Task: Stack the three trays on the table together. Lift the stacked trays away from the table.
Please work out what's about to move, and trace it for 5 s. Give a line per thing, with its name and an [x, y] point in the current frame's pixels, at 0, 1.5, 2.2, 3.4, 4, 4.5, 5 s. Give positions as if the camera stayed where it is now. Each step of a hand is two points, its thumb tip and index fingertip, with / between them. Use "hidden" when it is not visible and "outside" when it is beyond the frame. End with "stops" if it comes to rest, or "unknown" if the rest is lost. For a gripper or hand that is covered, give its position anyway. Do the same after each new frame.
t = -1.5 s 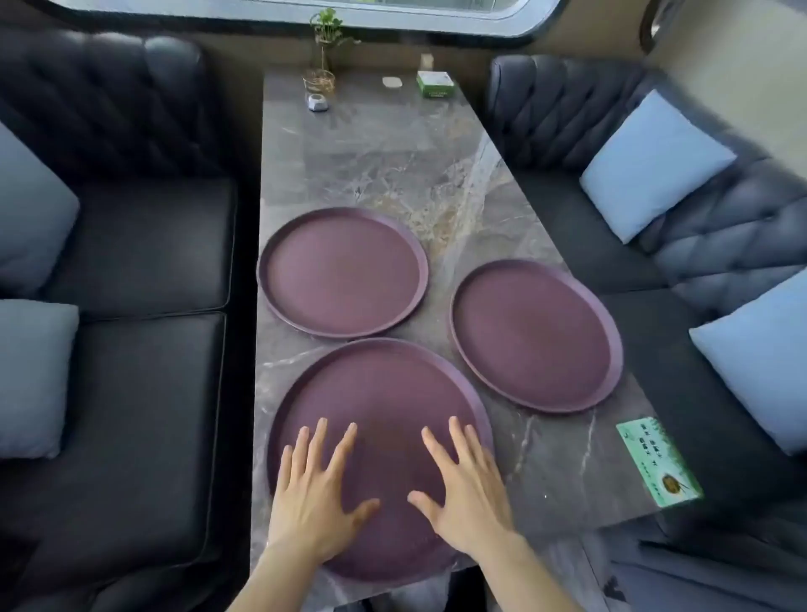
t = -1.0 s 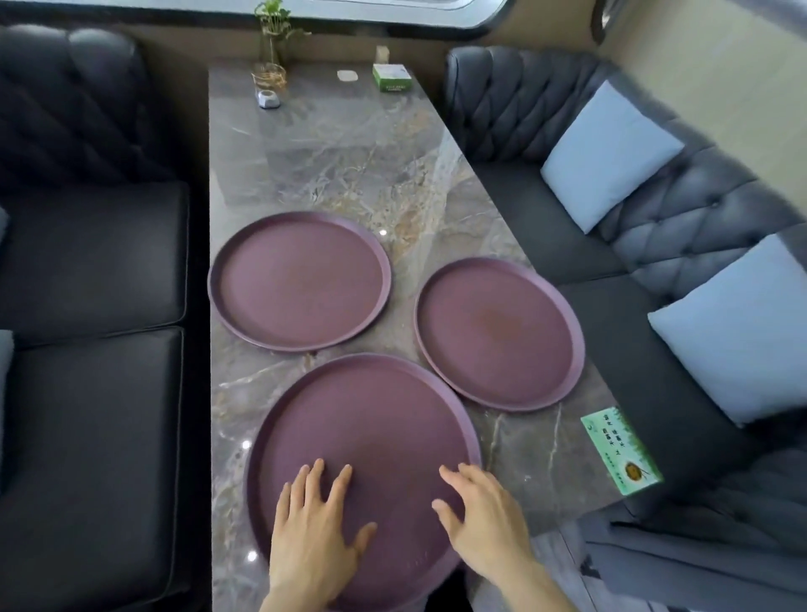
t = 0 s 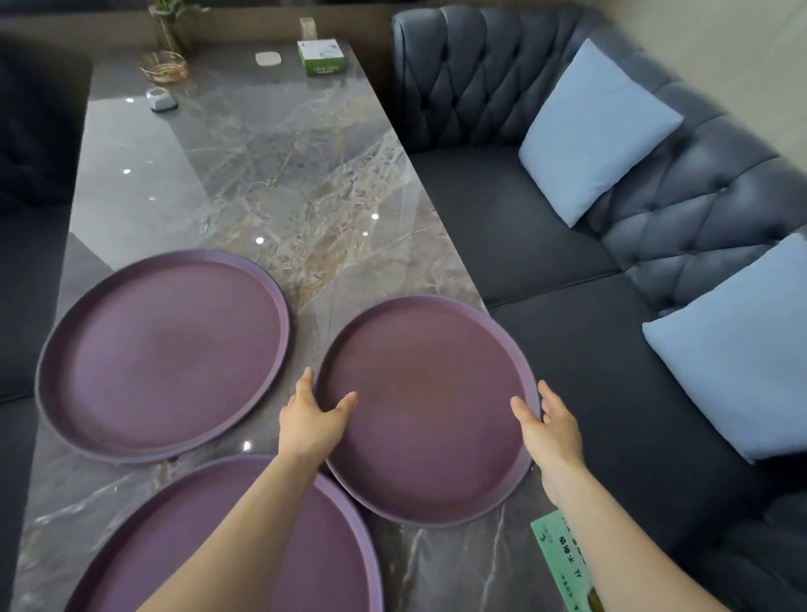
round purple tray: [426, 410] outside [266, 600] [266, 600] [266, 600] [266, 600] hidden
round purple tray: [164, 355] [164, 355] [164, 355] [166, 378] [187, 584] outside outside
left hand: [350, 392]/[304, 367] outside outside/[12, 591] [25, 469]/[4, 422] outside outside outside
right hand: [515, 399]/[543, 380] outside/[383, 597] [357, 572]/[377, 536] [276, 333]/[283, 334] [342, 552]/[350, 537] outside/[373, 604] outside

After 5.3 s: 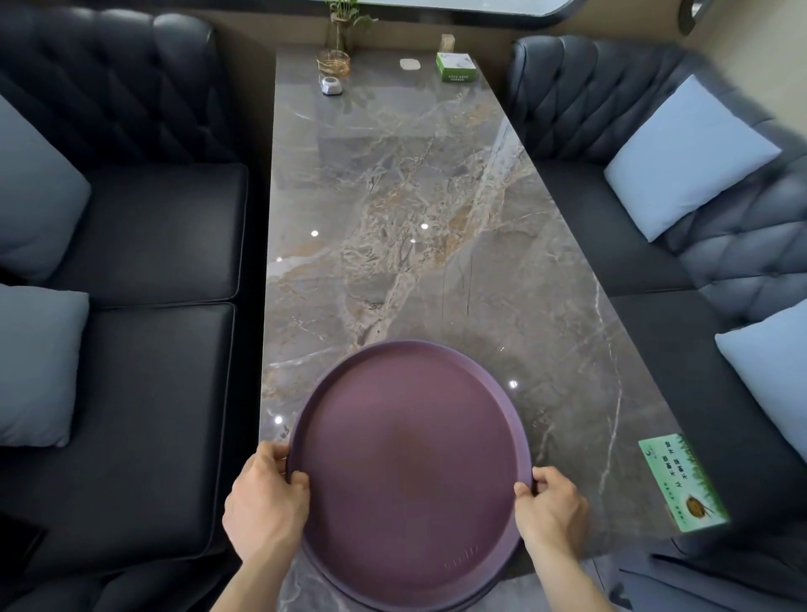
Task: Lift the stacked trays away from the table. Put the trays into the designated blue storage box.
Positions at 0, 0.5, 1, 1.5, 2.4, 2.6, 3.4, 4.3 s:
round purple tray: [410, 473] [410, 471] [411, 476] [413, 476] [410, 472] [402, 431] [475, 3] hidden
left hand: [295, 478]/[292, 456] [300, 465]/[292, 427] [297, 452]/[295, 424] [297, 437]/[298, 410] [320, 434]/[293, 430] [307, 399]/[274, 397] outside unknown
right hand: [522, 487]/[524, 483] [525, 488]/[528, 489] [529, 490]/[536, 481] [528, 477]/[534, 483] [510, 458]/[532, 451] [503, 403]/[529, 389] outside unknown

